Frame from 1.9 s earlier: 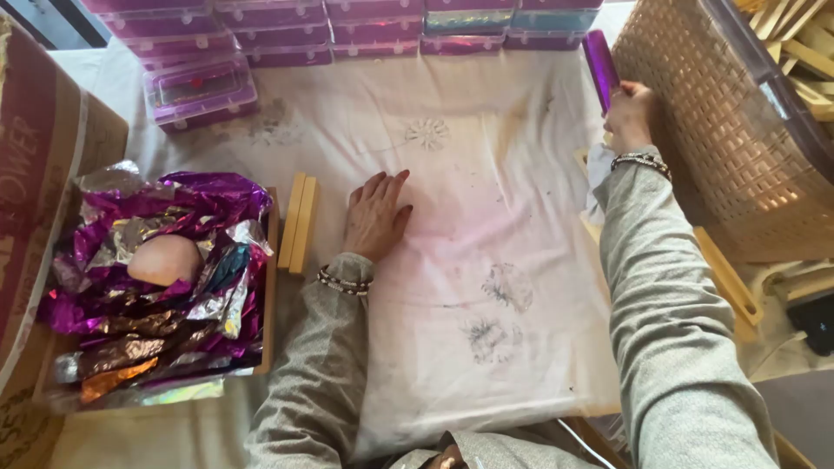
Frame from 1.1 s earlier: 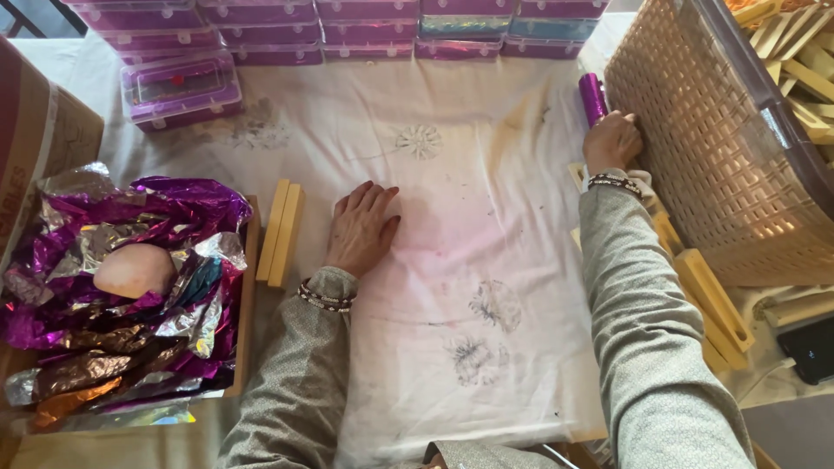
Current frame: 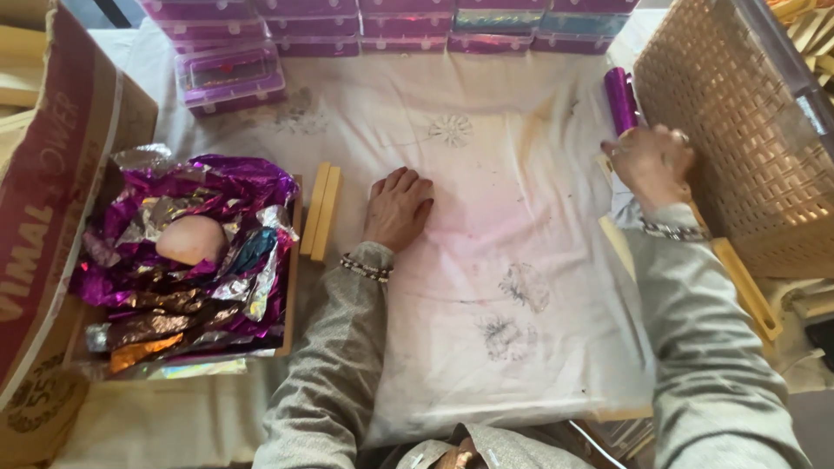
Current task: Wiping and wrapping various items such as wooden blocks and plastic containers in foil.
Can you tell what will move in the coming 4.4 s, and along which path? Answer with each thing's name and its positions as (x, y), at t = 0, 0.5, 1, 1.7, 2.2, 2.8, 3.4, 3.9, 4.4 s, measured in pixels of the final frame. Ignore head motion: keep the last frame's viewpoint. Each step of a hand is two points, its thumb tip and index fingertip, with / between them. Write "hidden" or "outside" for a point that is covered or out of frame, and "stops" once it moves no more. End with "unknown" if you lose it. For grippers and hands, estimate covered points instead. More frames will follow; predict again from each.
white wiping cloth: (625, 193) (578, 178) (510, 200) (504, 202) (519, 204) stops
purple and silver foil sheet: (248, 175) (248, 175) (248, 175) (248, 175) (248, 175) (227, 174) (222, 184) (287, 172) (426, 179)
left hand: (428, 203)/(428, 184) (372, 193)/(365, 165) (376, 187)/(370, 169) (176, 207)/(158, 204) (195, 236)/(138, 201) (193, 234)/(134, 197) (179, 246)/(142, 206) (189, 240)/(147, 211) (139, 218)/(110, 194)
right hand: (610, 143)/(633, 142) (588, 169)/(591, 152) (505, 197)/(506, 178) (500, 196)/(503, 177) (375, 162)/(370, 149) (220, 208)/(212, 206) (259, 216)/(249, 220) (358, 193)/(351, 194) (470, 220)/(465, 213)

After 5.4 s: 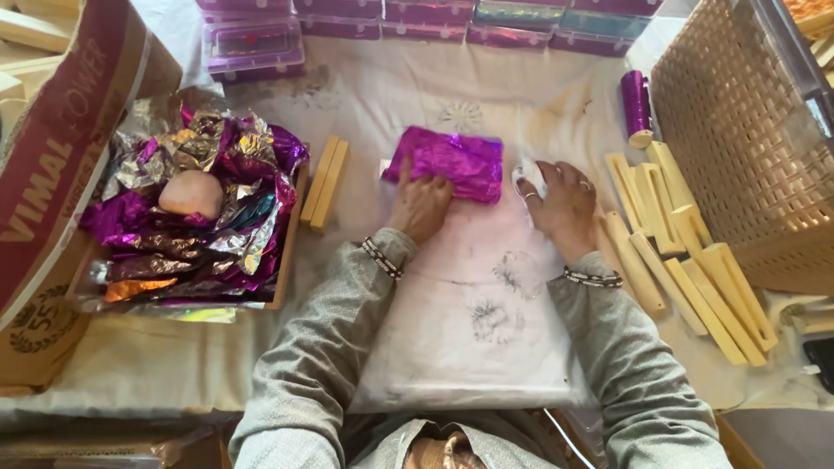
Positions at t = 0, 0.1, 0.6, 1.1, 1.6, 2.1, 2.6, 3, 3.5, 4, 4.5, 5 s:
white wiping cloth: (530, 179) (528, 177) (564, 183) (564, 183) (564, 183) (564, 183) (564, 183) (564, 183) (599, 177) (606, 183) stops
purple and silver foil sheet: (447, 163) (454, 163) (469, 173) (489, 170) (430, 166) (444, 150) (449, 170) (481, 140) (452, 151) (488, 156) (474, 177) (472, 166)
left hand: (436, 185)/(446, 182) (455, 199)/(456, 188) (437, 186)/(417, 142) (445, 186)/(452, 138) (448, 174)/(431, 144) (467, 190)/(474, 175) (474, 211)/(487, 197) (473, 209)/(483, 198) (459, 201)/(474, 180) (497, 213)/(483, 215) (474, 171)/(464, 137) (492, 211)/(484, 171)
right hand: (524, 185)/(543, 161) (527, 182)/(538, 163) (542, 170)/(564, 148) (527, 180)/(526, 159) (485, 215)/(473, 214) (492, 202)/(488, 194) (507, 202)/(499, 180) (572, 157)/(574, 144) (539, 167)/(561, 139) (490, 224)/(483, 175) (472, 231)/(489, 169) (487, 225)/(492, 165)

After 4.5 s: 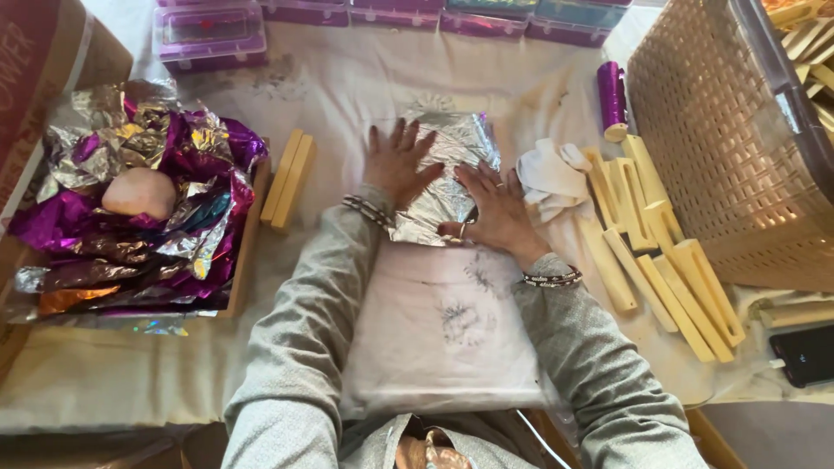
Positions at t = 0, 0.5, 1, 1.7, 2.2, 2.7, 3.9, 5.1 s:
purple and silver foil sheet: (446, 176) (444, 165) (443, 161) (443, 166) (450, 165) (444, 171) (450, 160) (448, 152)
pair of wooden blocks: (287, 179) (287, 179) (287, 179) (287, 179) (296, 166) (340, 148) (463, 201) (439, 191)
left hand: (445, 170)/(436, 134) (463, 212)/(456, 170) (457, 210)/(449, 167) (462, 206)/(452, 169) (318, 170)/(314, 132) (346, 160)/(357, 106) (465, 216)/(473, 158) (460, 263)/(458, 237)
right hand: (442, 232)/(461, 169) (459, 226)/(464, 164) (507, 175)/(516, 149) (466, 201)/(487, 167) (460, 207)/(488, 170) (460, 206)/(489, 170) (479, 209)/(486, 167) (465, 207)/(463, 179)

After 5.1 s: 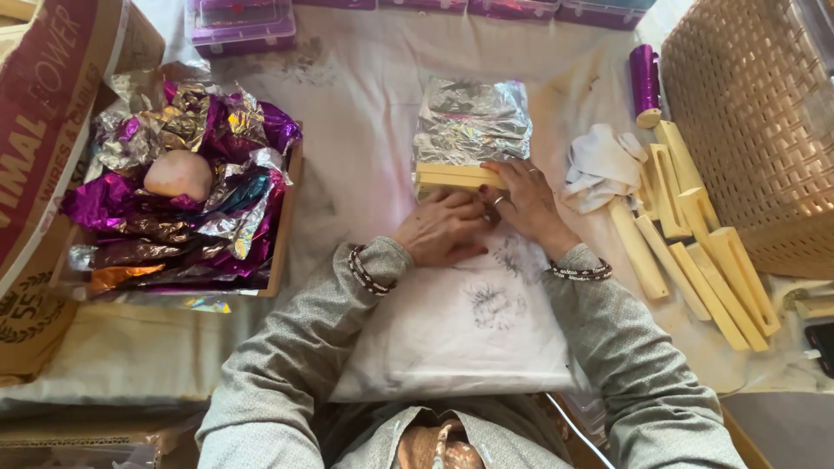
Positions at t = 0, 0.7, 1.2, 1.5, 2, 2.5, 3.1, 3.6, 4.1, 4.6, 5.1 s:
purple and silver foil sheet: (472, 137) (472, 138) (470, 149) (467, 141) (466, 150) (468, 150) (462, 149) (463, 150) (468, 156) stops
left hand: (482, 248)/(481, 222) (451, 203)/(453, 180) (441, 180)/(437, 172) (443, 170)/(439, 166) (441, 160)/(437, 154) (430, 169)/(438, 171) (435, 162)/(432, 162) (441, 179)/(433, 164) (435, 162)/(437, 147) (437, 176)/(439, 156) (431, 156)/(434, 142)
right hand: (487, 192)/(486, 164) (489, 193)/(485, 164) (495, 190)/(489, 171) (497, 181)/(494, 164) (500, 171)/(501, 166) (524, 169)/(531, 169) (486, 190)/(484, 168) (491, 176)/(484, 159) (512, 166)/(509, 155) (501, 184)/(504, 161) (509, 165)/(506, 158)

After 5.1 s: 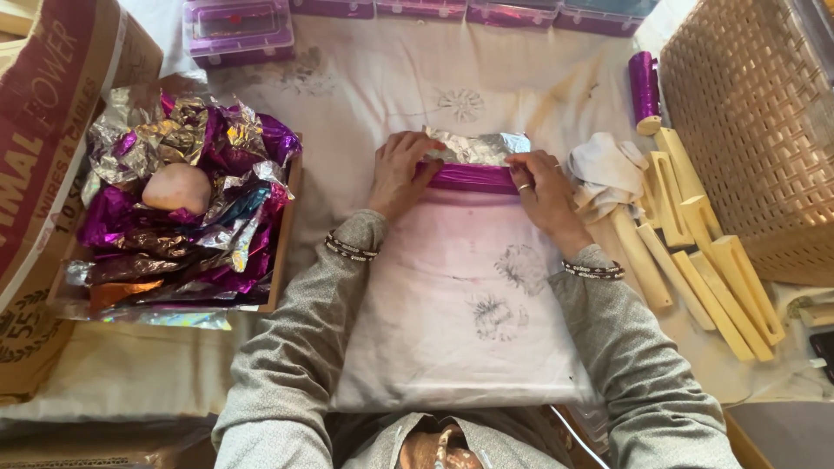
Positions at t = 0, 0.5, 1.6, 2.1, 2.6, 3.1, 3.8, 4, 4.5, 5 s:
purple and silver foil sheet: (474, 167) (475, 172) (470, 184) (468, 182) (471, 181) (467, 182) (469, 174) stops
left hand: (435, 161)/(438, 148) (442, 175)/(441, 159) (434, 164)/(433, 166) (436, 180)/(440, 161) (435, 168)/(438, 161) (436, 174)/(438, 164) (435, 182)/(441, 160) (435, 175)/(437, 157) (433, 166)/(436, 151) (431, 167)/(433, 151)
right hand: (514, 170)/(511, 163) (510, 181)/(509, 166) (511, 178)/(509, 173) (503, 189)/(501, 173) (515, 175)/(506, 163) (506, 181)/(501, 171) (507, 189)/(503, 167) (513, 181)/(501, 161) (501, 190)/(503, 157) (498, 195)/(499, 165)

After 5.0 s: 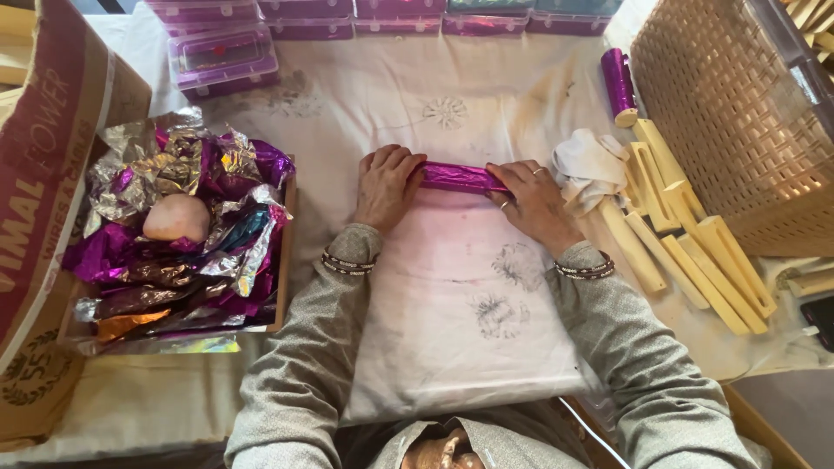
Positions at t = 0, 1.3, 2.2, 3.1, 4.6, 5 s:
white wiping cloth: (589, 167) (571, 167) (570, 168) (645, 196) (635, 270) (537, 257)
purple and silver foil sheet: (457, 177) (620, 82) (620, 90) stops
single wooden block: (631, 248) (631, 248) (631, 248) (631, 248) (619, 236) (510, 234)
right hand: (490, 196)/(488, 167) (598, 123)/(629, 118) (571, 174)/(571, 156) (642, 172)/(673, 174) (640, 269)/(643, 249) (536, 264)/(535, 242)

